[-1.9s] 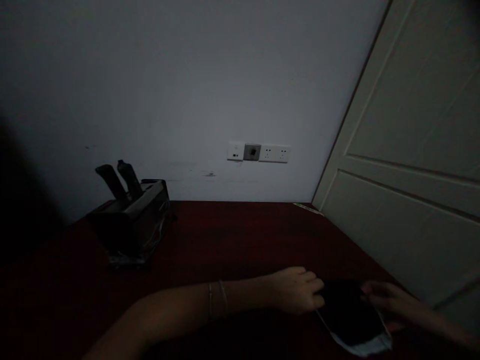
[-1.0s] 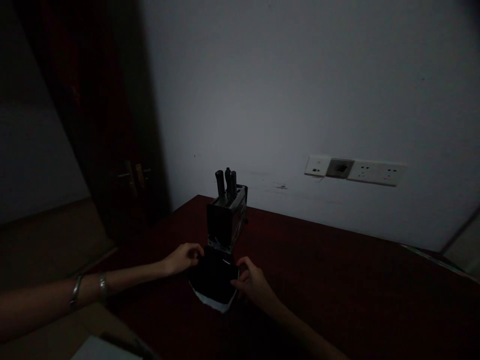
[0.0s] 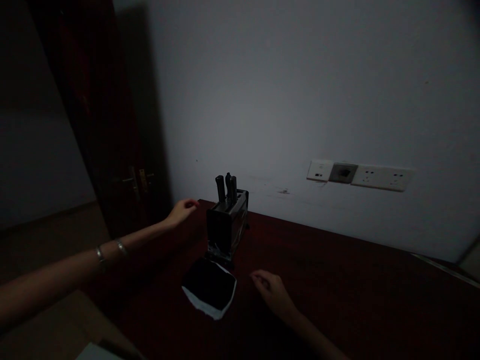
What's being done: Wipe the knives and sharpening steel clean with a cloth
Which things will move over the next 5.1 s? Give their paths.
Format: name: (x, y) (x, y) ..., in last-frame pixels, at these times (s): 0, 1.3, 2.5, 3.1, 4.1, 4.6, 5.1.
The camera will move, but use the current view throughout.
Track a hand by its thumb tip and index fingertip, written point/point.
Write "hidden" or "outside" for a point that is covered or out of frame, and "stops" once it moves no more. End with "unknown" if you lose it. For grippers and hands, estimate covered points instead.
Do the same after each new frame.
steel cleaver with black handle: (221, 193) (222, 191) (216, 174) (209, 150) (327, 227) (345, 236) (344, 254)
left hand: (198, 209)/(200, 207) (225, 192)/(226, 189) (221, 151)/(222, 150) (213, 109)/(215, 109) (345, 227)/(346, 217) (353, 247)/(359, 237) (350, 260)/(374, 255)
right hand: (254, 276)/(249, 280) (298, 287)/(292, 291) (298, 287)/(291, 290) (299, 283)/(292, 286) (363, 242)/(344, 252) (353, 245)/(337, 253) (350, 238)/(344, 246)

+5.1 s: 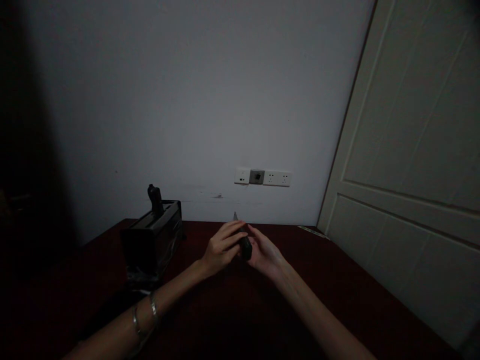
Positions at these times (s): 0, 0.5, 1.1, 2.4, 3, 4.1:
black cloth with white edging: (113, 310) (113, 310) (113, 310) (197, 253) (246, 239) (249, 240)
steel cleaver with black handle: (243, 240) (239, 224) (239, 227) (242, 258) (245, 262) (249, 264)
left hand: (240, 243)/(250, 235) (238, 257)/(250, 252) (217, 290)/(237, 277) (197, 226)/(195, 229) (239, 236)/(244, 227) (250, 253)/(251, 233)
right hand: (247, 227)/(241, 234) (241, 227)/(236, 237) (244, 233)/(239, 243) (254, 268)/(250, 276) (255, 266)/(248, 276) (256, 266)/(251, 280)

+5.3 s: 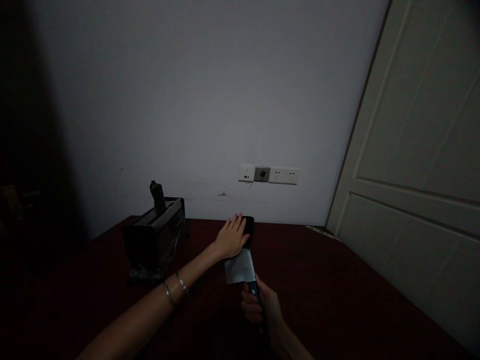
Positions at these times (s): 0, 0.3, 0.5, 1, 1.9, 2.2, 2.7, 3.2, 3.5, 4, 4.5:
black cloth with white edging: (247, 230) (253, 247) (246, 235) (246, 241) (234, 230) (254, 260) (251, 249) (253, 249) (253, 251) (245, 234) (243, 233)
steel cleaver with black handle: (242, 267) (249, 274) (243, 271) (250, 270) (243, 267) (247, 238) (248, 276) (250, 276) (249, 278) (237, 277) (236, 278)
left hand: (250, 239)/(247, 222) (253, 252)/(251, 232) (249, 245)/(246, 226) (247, 251)/(244, 229) (234, 240)/(234, 221) (249, 274)/(253, 247) (250, 265)/(252, 240) (254, 262)/(254, 237) (250, 262)/(252, 238) (246, 247)/(246, 226) (245, 245)/(244, 224)
right hand: (254, 275)/(250, 290) (256, 277)/(251, 292) (256, 278)/(251, 294) (259, 276)/(254, 290) (257, 280)/(252, 295) (261, 273)/(255, 287) (255, 278)/(252, 294) (256, 277)/(253, 293) (255, 280)/(251, 297) (252, 284)/(247, 300) (250, 286)/(247, 304)

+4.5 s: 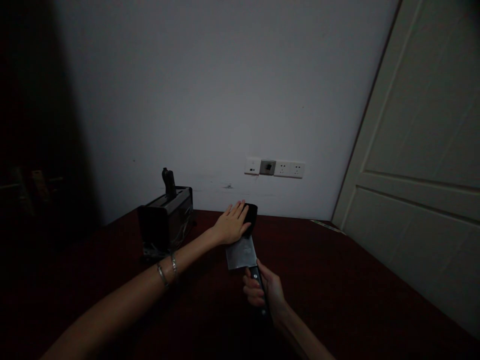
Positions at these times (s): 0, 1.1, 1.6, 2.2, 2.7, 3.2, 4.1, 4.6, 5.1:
black cloth with white edging: (249, 217) (243, 215) (239, 218) (248, 226) (253, 224) (259, 231) stops
steel cleaver with black handle: (242, 254) (246, 248) (249, 245) (249, 253) (249, 254) (257, 256) (264, 251) (266, 244) (264, 250)
left hand: (251, 227)/(250, 209) (241, 222)/(242, 205) (237, 229)/(241, 211) (249, 239)/(249, 217) (256, 237)/(253, 215) (262, 242)/(258, 219) (262, 243)/(263, 219) (254, 246)/(260, 221) (259, 245)/(261, 220)
right hand: (256, 261)/(253, 277) (259, 258)/(257, 273) (261, 256)/(258, 268) (260, 258)/(257, 271) (259, 258)/(256, 272) (263, 255)/(259, 269) (267, 253)/(263, 266) (272, 250)/(267, 263) (267, 253)/(264, 268)

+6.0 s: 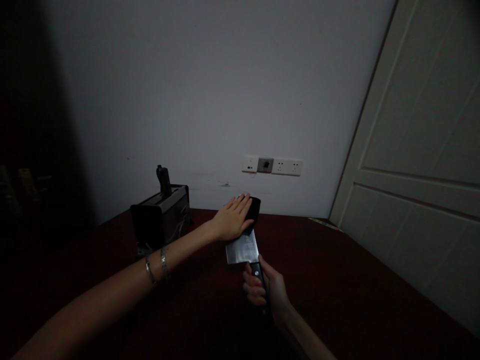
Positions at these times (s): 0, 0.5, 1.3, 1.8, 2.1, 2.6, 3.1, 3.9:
black cloth with white edging: (251, 212) (241, 204) (251, 233) (261, 235) (263, 228) (242, 205) (255, 233) (228, 253)
steel cleaver with black handle: (243, 248) (243, 243) (257, 246) (244, 212) (245, 208) (246, 240) (256, 245) (254, 233)
left hand: (254, 222)/(252, 202) (241, 212)/(241, 195) (247, 249)/(252, 224) (258, 253)/(263, 225) (264, 242)/(267, 215) (239, 213)/(246, 198) (245, 242)/(260, 229) (226, 256)/(231, 247)
right hand: (257, 256)/(253, 273) (257, 255)/(255, 274) (263, 252)/(260, 267) (262, 253)/(258, 271) (264, 252)/(259, 267) (263, 252)/(259, 268) (266, 247)/(262, 261) (265, 244)/(261, 255)

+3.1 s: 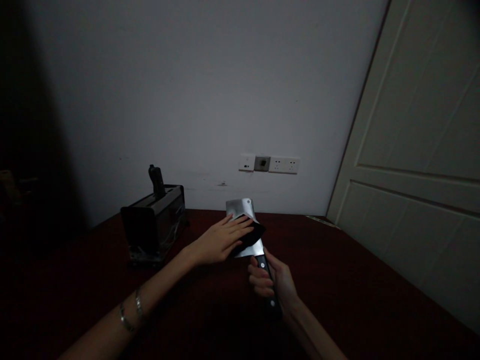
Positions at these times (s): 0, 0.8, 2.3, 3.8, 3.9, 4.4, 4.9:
black cloth with white edging: (251, 235) (224, 254) (207, 263) (222, 246) (227, 240) (244, 179) (221, 203)
steel cleaver with black handle: (252, 247) (250, 235) (236, 234) (212, 213) (214, 213) (220, 218) (221, 228)
left hand: (240, 244)/(255, 230) (222, 258)/(227, 248) (228, 249)/(235, 272) (200, 229)/(202, 253) (201, 230)/(201, 254) (206, 234)/(203, 261) (207, 237)/(203, 265)
right hand: (262, 249)/(258, 264) (261, 245)/(258, 257) (230, 252)/(223, 252) (216, 254)/(214, 248) (223, 245)/(223, 241) (247, 185)/(242, 171) (225, 221)/(209, 201)

